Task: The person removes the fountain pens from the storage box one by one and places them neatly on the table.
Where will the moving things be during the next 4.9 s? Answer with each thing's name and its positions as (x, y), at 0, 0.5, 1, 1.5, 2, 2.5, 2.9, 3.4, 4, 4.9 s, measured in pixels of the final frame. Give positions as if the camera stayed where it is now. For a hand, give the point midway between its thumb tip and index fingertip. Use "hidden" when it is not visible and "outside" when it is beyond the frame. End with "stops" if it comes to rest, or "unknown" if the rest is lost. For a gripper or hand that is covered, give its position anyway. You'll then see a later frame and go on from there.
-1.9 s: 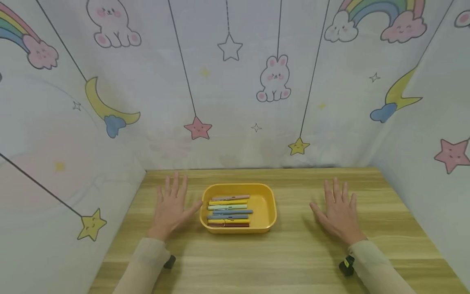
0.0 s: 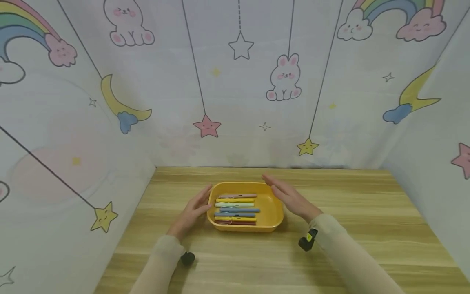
pale pink fountain pen: (238, 195) (238, 195) (238, 195) (238, 195) (238, 197) (239, 197) (240, 197) (242, 195) (243, 195) (245, 189)
right hand: (262, 180) (248, 182) (241, 187) (240, 191) (243, 195) (245, 200) (247, 201) (246, 198) (247, 194) (251, 188)

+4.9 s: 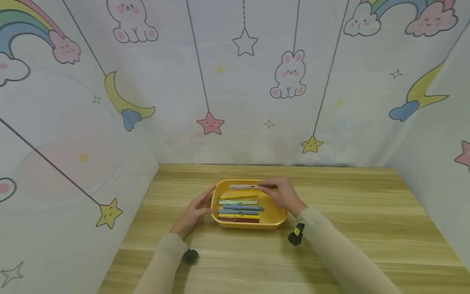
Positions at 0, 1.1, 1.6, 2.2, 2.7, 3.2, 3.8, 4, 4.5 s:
pale pink fountain pen: (249, 187) (298, 178) (307, 185) (307, 193) stops
right hand: (255, 186) (302, 179) (310, 185) (310, 190) (310, 190) (309, 189) (309, 188) (309, 188) (305, 183)

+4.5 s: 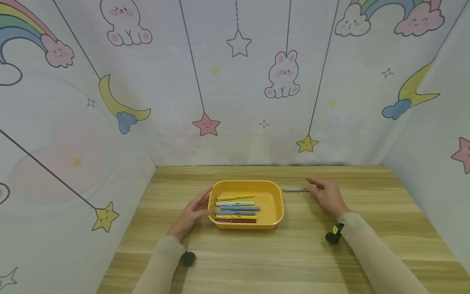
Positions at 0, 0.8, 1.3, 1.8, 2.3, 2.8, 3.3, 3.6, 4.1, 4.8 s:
right hand: (301, 182) (266, 181) (252, 186) (246, 189) (243, 191) stops

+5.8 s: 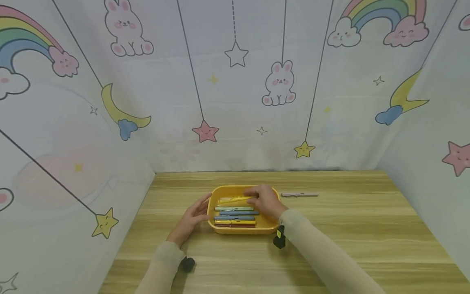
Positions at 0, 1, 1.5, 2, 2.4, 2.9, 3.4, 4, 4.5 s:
yellow fountain pen: (238, 198) (242, 196) (243, 197) (247, 195) (256, 191) (271, 189) (289, 189) (301, 194) (302, 200)
right hand: (241, 196) (245, 193) (246, 193) (251, 191) (260, 188) (275, 187) (291, 188) (302, 191) (302, 197)

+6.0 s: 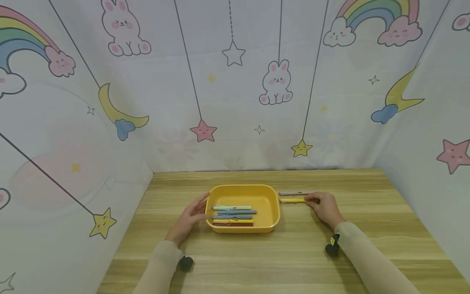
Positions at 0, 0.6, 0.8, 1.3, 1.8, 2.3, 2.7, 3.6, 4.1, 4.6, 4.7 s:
right hand: (300, 199) (300, 199) (300, 198) (298, 193) (287, 190) (274, 185) (266, 186) (250, 186) (244, 188) (241, 191) (240, 191)

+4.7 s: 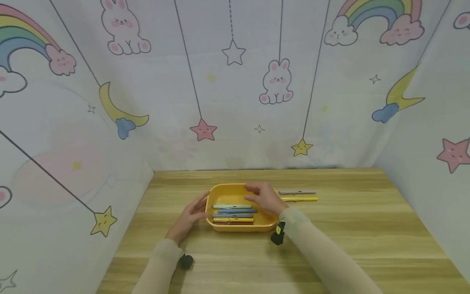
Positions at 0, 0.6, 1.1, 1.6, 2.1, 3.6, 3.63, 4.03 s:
mint green fountain pen: (232, 207) (232, 207) (232, 207) (233, 206) (234, 206) (237, 196) stops
right hand: (240, 190) (236, 198) (237, 201) (238, 203) (238, 204) (239, 197) stops

